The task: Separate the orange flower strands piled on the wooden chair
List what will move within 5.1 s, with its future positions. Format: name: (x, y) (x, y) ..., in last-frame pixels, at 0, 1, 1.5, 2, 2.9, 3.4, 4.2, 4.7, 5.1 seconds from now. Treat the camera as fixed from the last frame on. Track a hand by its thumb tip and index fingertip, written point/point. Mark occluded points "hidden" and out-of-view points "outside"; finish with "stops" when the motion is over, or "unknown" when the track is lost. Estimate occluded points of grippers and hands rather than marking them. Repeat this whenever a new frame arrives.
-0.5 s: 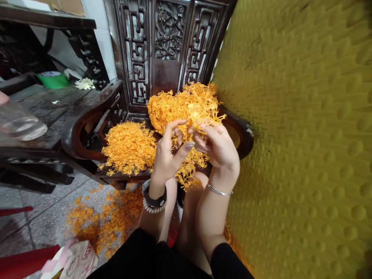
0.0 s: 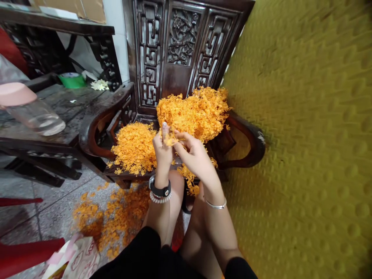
orange flower strand: (181, 155) (173, 150) (173, 151) (173, 150) (176, 141) (184, 146) (183, 152) (178, 156) (176, 156)
left hand: (166, 126)/(173, 135) (161, 130)/(161, 128) (171, 127)/(168, 139) (148, 121)/(157, 138) (158, 123)/(165, 143) (169, 121)/(173, 123) (146, 125)/(150, 141) (147, 122)/(150, 128) (164, 126)/(163, 139)
right hand: (173, 142)/(173, 142) (180, 137)/(182, 145) (170, 131)/(173, 140) (188, 123)/(193, 143) (189, 129)/(192, 146) (197, 130)/(203, 144) (216, 133)/(209, 149) (178, 131)/(192, 148) (173, 137)/(187, 151)

